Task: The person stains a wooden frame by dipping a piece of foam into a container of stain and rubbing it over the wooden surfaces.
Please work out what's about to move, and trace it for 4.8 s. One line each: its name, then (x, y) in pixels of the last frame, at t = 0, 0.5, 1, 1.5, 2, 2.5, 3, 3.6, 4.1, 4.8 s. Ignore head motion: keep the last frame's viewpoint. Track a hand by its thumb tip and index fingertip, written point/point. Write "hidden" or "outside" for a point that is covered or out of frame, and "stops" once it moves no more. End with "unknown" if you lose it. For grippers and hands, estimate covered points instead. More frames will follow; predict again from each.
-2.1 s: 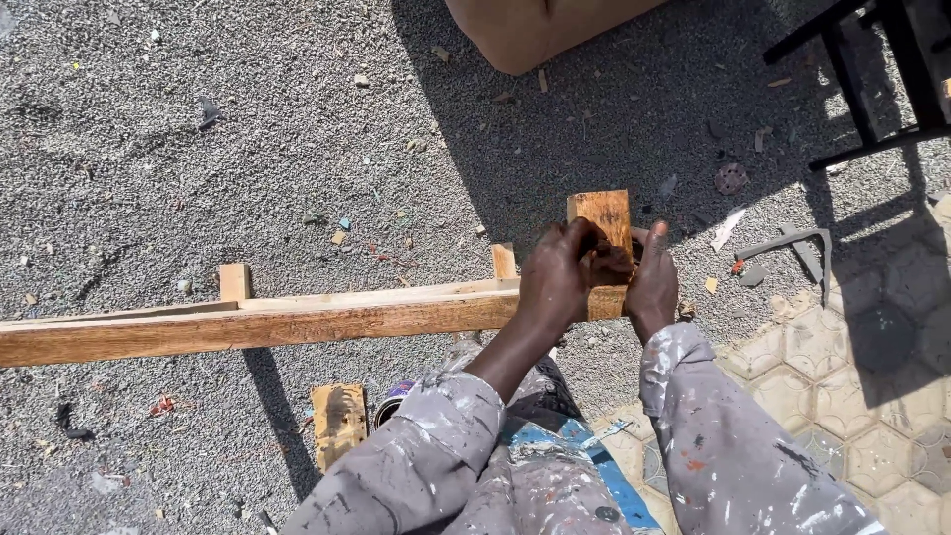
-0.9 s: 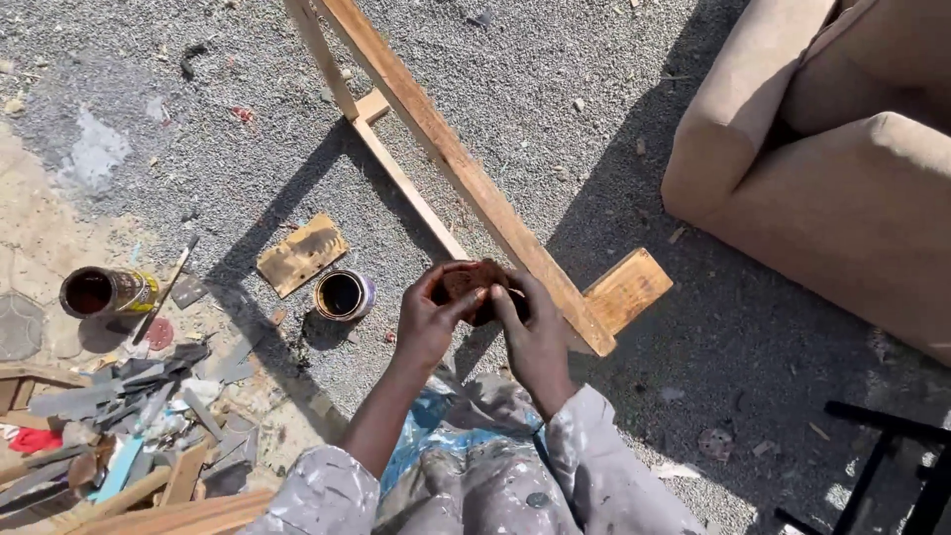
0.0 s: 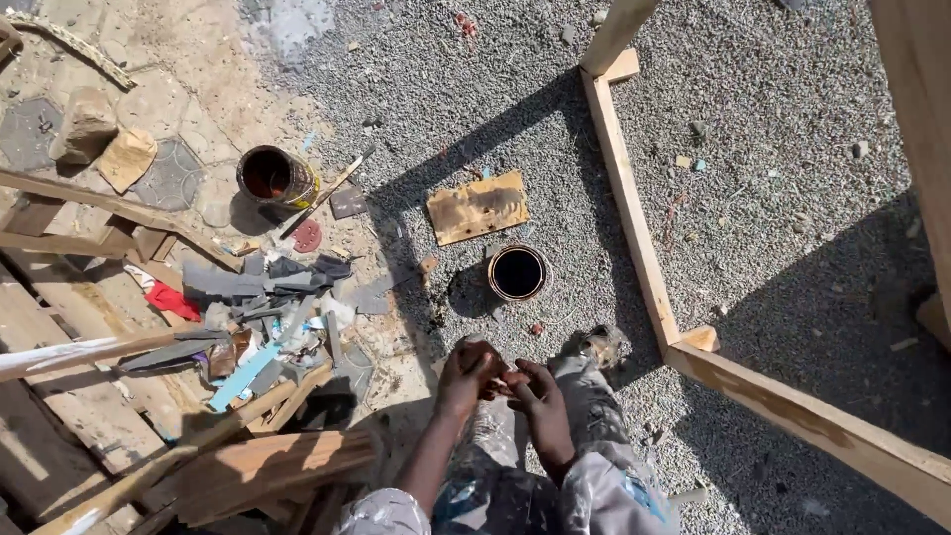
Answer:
stain-soaked foam piece: (487, 369) (523, 284) (517, 281) (514, 286) (516, 277) (453, 71) outside outside outside outside
left hand: (490, 357)/(482, 346) (518, 296)/(513, 274) (519, 274)/(514, 270) (523, 281)/(508, 284) (526, 267)/(511, 273) (447, 53)/(447, 66) outside outside outside outside
right hand: (514, 379)/(515, 361) (529, 296)/(534, 292) (525, 273)/(529, 267) (523, 278)/(529, 267) (526, 275)/(529, 266) (562, 123)/(556, 118) outside outside outside outside

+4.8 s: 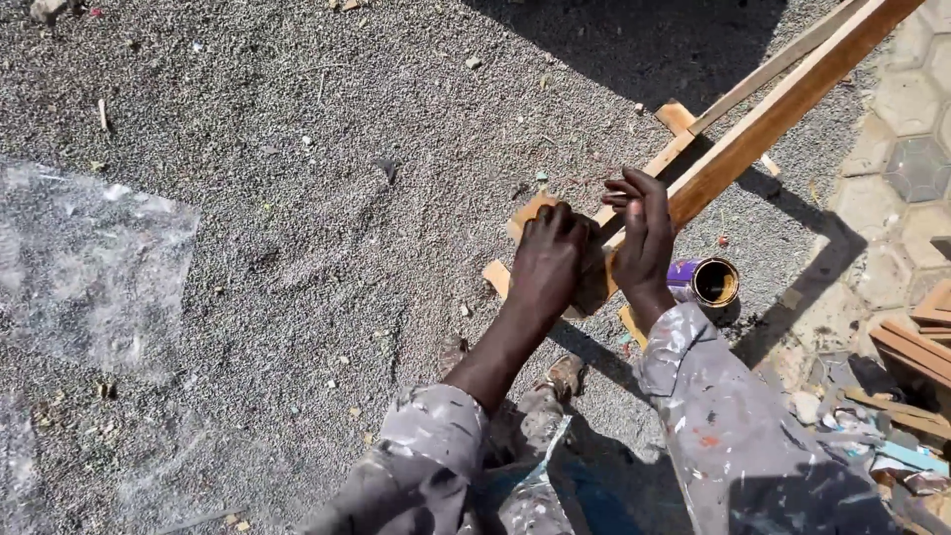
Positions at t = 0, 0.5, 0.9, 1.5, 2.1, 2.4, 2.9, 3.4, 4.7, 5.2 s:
stain-soaked foam piece: (585, 245) (566, 232) (591, 262) (495, 235) (499, 235) (519, 246) (570, 285) (511, 215) (571, 204) (597, 249)
wooden frame with short legs: (728, 156) (729, 159) (742, 137) (716, 157) (692, 186) (698, 182) (700, 178) (703, 176) (743, 185) (748, 194)
left hand: (585, 248)/(580, 221) (548, 253)/(555, 219) (588, 260)/(591, 240) (494, 255)/(482, 236) (508, 259)/(502, 244) (517, 264)/(514, 254) (541, 276)/(572, 263) (502, 229)/(522, 220) (557, 204)/(577, 200) (595, 266)/(606, 262)
right hand: (637, 203)/(623, 172) (624, 200)/(602, 189) (623, 198)/(603, 183) (575, 208)/(568, 209) (578, 208)/(567, 215) (582, 210)/(573, 213) (592, 210)/(566, 202) (602, 214)/(570, 202) (648, 243)/(659, 202) (656, 300)/(687, 292)

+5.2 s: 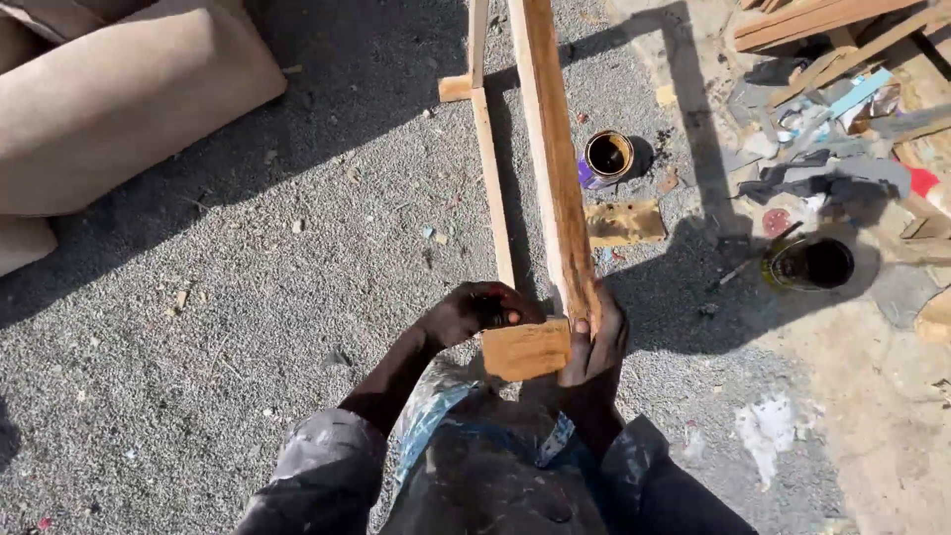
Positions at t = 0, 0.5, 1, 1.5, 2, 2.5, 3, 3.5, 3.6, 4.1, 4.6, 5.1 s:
stain-soaked foam piece: (513, 309) (496, 316) (465, 319) (439, 298) (542, 292) outside (585, 161) (540, 33) (549, 39) outside outside outside
wooden frame with short legs: (547, 163) (517, 145) (513, 160) (507, 143) (539, 136) (565, 101) (598, 113) (572, 73) (583, 76) (586, 36) outside outside
left hand: (526, 323)/(528, 307) (501, 321)/(514, 315) (474, 322)/(482, 320) (446, 301)/(452, 297) (532, 297)/(537, 290) (541, 5)/outside (586, 166)/(591, 154) (540, 36)/(544, 25) (551, 38)/(553, 27) outside outside outside
right hand: (585, 326)/(595, 288) (593, 319)/(600, 295) (569, 311)/(588, 293) (565, 307)/(590, 290) (603, 282)/(614, 280) (647, 243)/(635, 275) (676, 230)/(639, 276) (650, 148)/(602, 193) (643, 60)/(612, 100) outside/(624, 42) outside outside

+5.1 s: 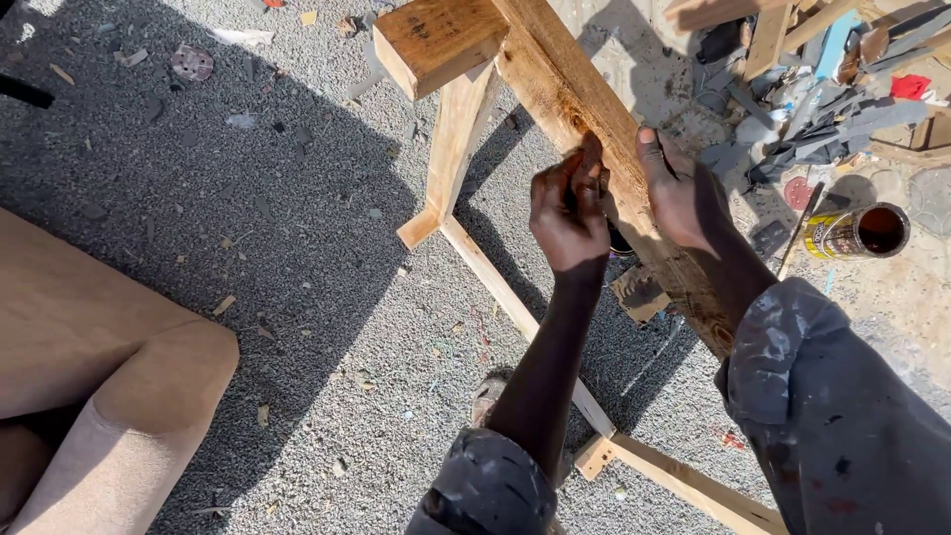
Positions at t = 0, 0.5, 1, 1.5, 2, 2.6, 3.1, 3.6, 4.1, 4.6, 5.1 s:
stain-soaked foam piece: (585, 163) (476, 86) (594, 182) (462, 106) (494, 127) (499, 95) (705, 365) outside (786, 519) outside outside
wooden frame with short legs: (632, 223) (590, 163) (615, 221) (588, 212) (567, 237) (593, 279) (631, 336) (725, 481) outside outside (635, 403)
left hand: (574, 169)/(569, 147) (477, 109)/(465, 87) (578, 183)/(573, 163) (459, 126)/(445, 102) (494, 147)/(485, 127) (519, 113)/(519, 106) (719, 392)/(727, 386) outside outside/(795, 532) outside outside
right hand: (635, 134)/(658, 151) (601, 135)/(610, 138) (632, 146)/(625, 183) (614, 159)/(608, 164) (595, 160)/(569, 194) (844, 402)/(754, 382) outside outside outside outside outside

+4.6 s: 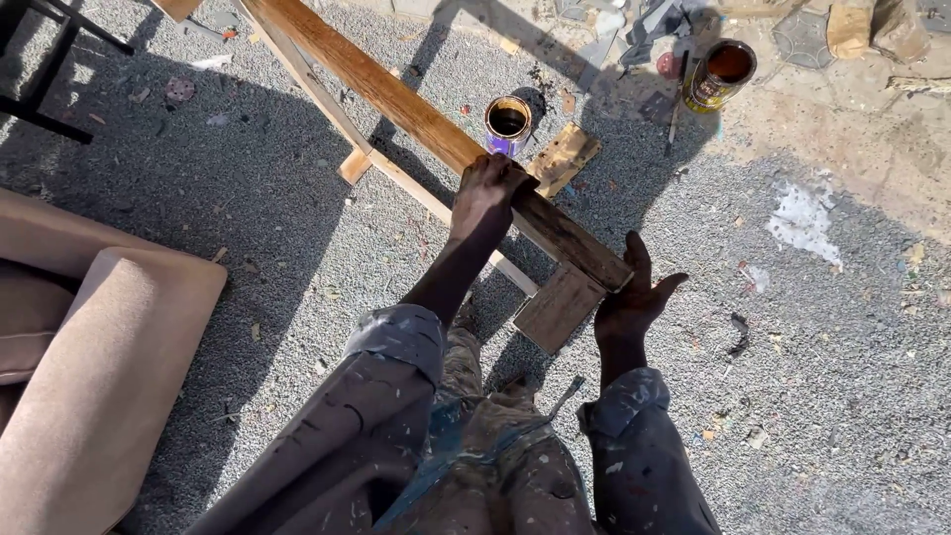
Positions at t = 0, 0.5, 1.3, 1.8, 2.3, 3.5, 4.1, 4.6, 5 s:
stain-soaked foam piece: (519, 178) (637, 272) (470, 361) (492, 316) (261, 134) outside outside outside outside
wooden frame with short legs: (438, 141) (414, 130) (421, 156) (422, 166) (272, 14) outside outside outside outside
left hand: (522, 187)/(531, 178) (624, 281)/(632, 267) (470, 360)/(458, 361) (506, 328)/(519, 335) (283, 144)/(274, 127) outside outside outside outside
right hand: (691, 274)/(638, 232) (665, 277)/(642, 248) (601, 296)/(589, 279) (577, 321)/(562, 268) (397, 101)/(392, 66) outside outside outside outside

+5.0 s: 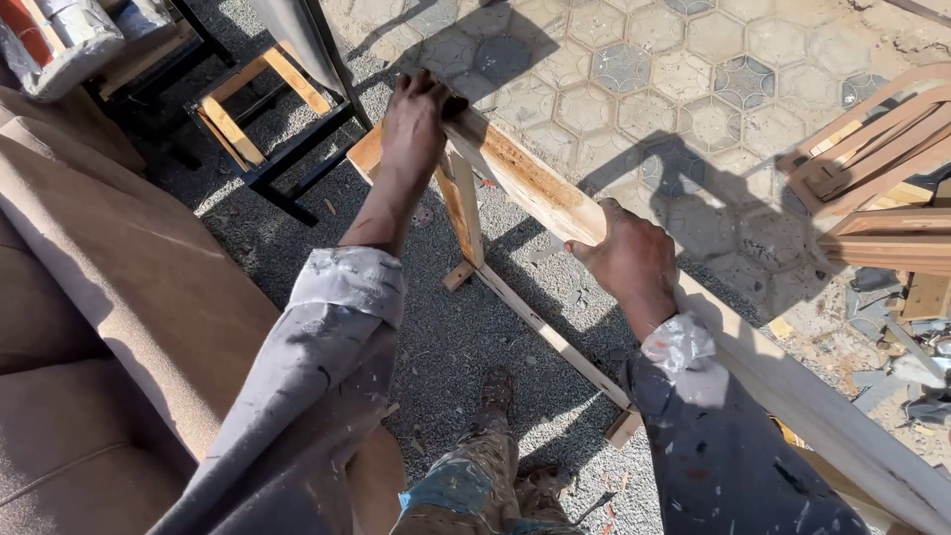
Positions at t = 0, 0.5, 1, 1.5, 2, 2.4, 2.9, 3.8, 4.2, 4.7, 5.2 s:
stain-soaked foam piece: (446, 104) (513, 117) (592, 175) (478, 93) (784, 319) (860, 406) (868, 388) (835, 380) (501, 84) (583, 154) (430, 136)
wooden frame with short legs: (572, 223) (576, 213) (602, 205) (646, 263) (663, 279) (670, 298) (674, 281) (707, 302) (657, 242) (628, 209) (556, 166)
left hand: (450, 118)/(456, 109) (515, 112)/(510, 111) (571, 166)/(583, 153) (498, 94)/(499, 84) (758, 332)/(803, 329) (888, 426)/(888, 418) (890, 419)/(897, 409) (820, 394)/(835, 375) (496, 96)/(505, 83) (573, 171)/(589, 158) (444, 150)/(433, 135)
right hand: (575, 242)/(598, 214) (581, 233)/(614, 196) (593, 223)/(621, 200) (887, 405)/(881, 411) outside outside outside (888, 387)/(881, 377) (881, 350)/(865, 397) (665, 155)/(663, 210) (502, 73)/(534, 101)

